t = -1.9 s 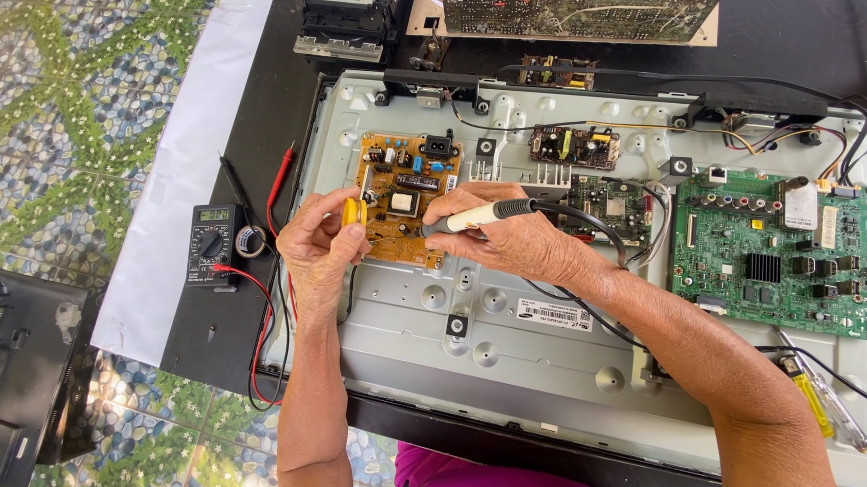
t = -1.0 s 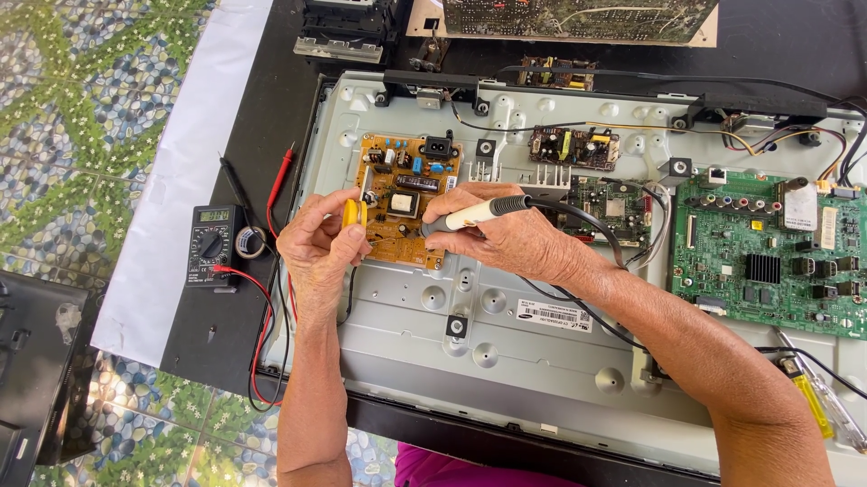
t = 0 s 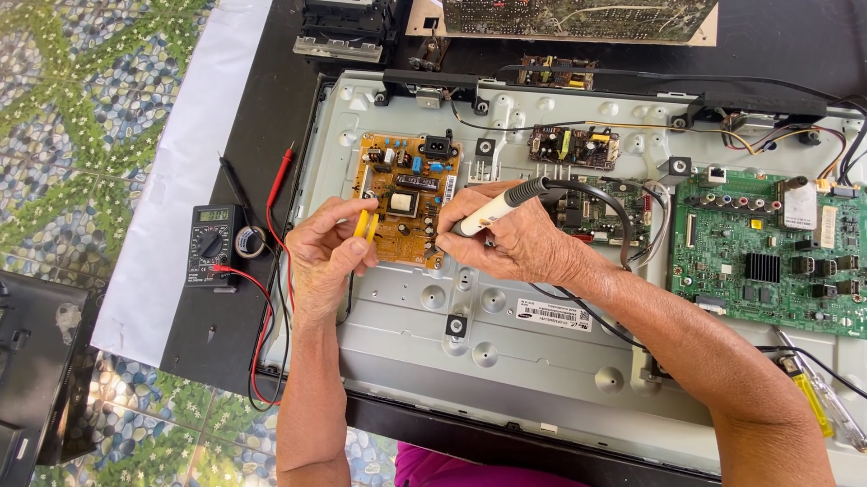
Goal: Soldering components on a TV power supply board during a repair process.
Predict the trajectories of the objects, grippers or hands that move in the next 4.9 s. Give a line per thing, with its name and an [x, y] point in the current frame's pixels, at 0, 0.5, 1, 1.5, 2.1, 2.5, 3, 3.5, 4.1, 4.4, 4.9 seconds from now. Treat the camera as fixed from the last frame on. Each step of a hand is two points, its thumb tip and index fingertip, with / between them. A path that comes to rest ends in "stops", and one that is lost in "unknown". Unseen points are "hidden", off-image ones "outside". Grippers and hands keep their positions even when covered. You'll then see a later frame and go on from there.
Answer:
white-handled soldering iron: [488, 214] [487, 216] [490, 214] [490, 215] [490, 215] [489, 215] [488, 216] [489, 216] [488, 215] [498, 207] [465, 236]
yellow solder wire spool: [366, 226] [374, 230] [381, 233] [390, 239] [391, 239] [390, 239] [391, 238] [390, 238] [390, 237] [336, 221] [321, 234]
left hand: [367, 238]/[369, 204] [379, 243]/[380, 208] [385, 248]/[387, 212] [394, 253]/[394, 215] [395, 253]/[394, 216] [396, 254]/[396, 216] [396, 252]/[395, 216] [396, 252]/[395, 215] [394, 250]/[394, 215] [338, 237]/[333, 199] [332, 241]/[311, 210]
right hand: [433, 233]/[432, 230] [437, 233]/[438, 234] [443, 231]/[444, 235] [441, 232]/[448, 237] [444, 231]/[447, 235] [444, 230]/[448, 235] [446, 229]/[448, 235] [445, 230]/[447, 234] [447, 228]/[449, 233] [437, 223]/[430, 218] [422, 252]/[407, 229]

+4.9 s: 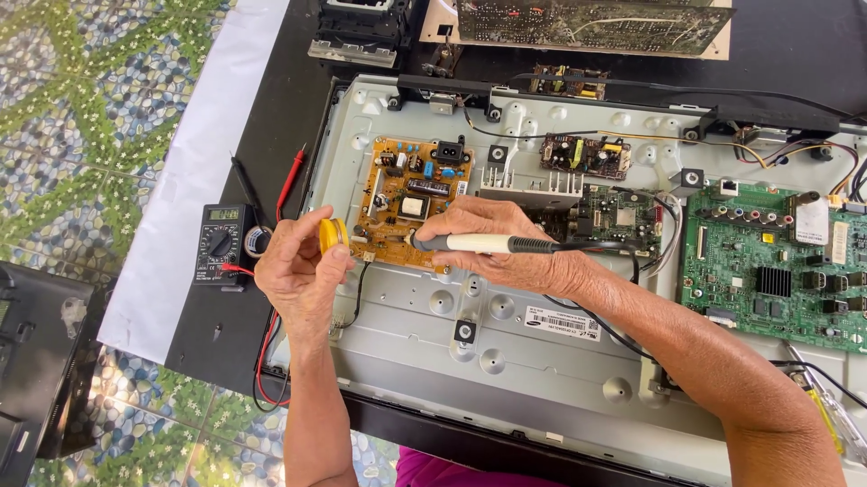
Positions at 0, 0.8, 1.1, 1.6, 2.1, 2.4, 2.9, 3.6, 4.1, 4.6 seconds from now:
yellow solder wire spool: [333, 238] [340, 238] [343, 239] [348, 239] [351, 240] [345, 240] [350, 238] stops
left hand: [344, 245]/[323, 213] [349, 244]/[330, 214] [352, 246]/[331, 214] [361, 247]/[338, 214] [366, 247]/[340, 213] [356, 248]/[334, 216] [365, 245]/[340, 213] stops

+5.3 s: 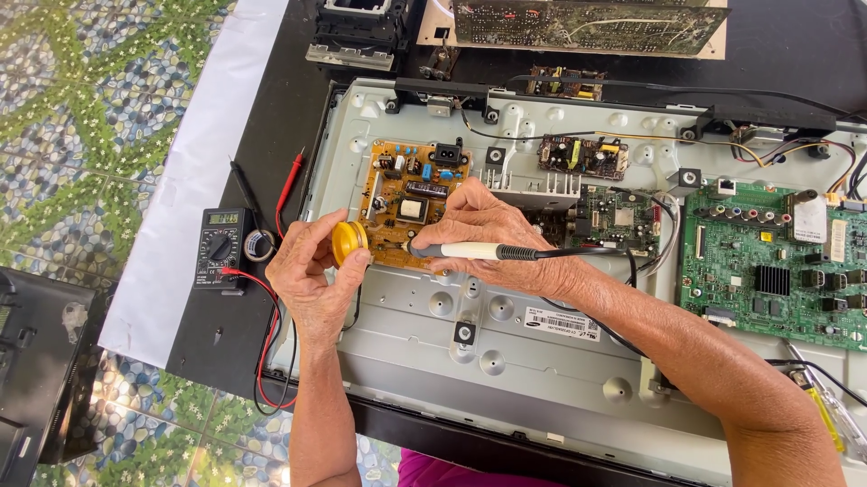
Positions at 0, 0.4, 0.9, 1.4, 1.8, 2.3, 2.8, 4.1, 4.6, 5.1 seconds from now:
yellow solder wire spool: [349, 242] [329, 245] [343, 243] [347, 245] stops
left hand: [364, 247]/[338, 215] [343, 251]/[315, 220] [357, 248]/[331, 216] [363, 251]/[335, 218] stops

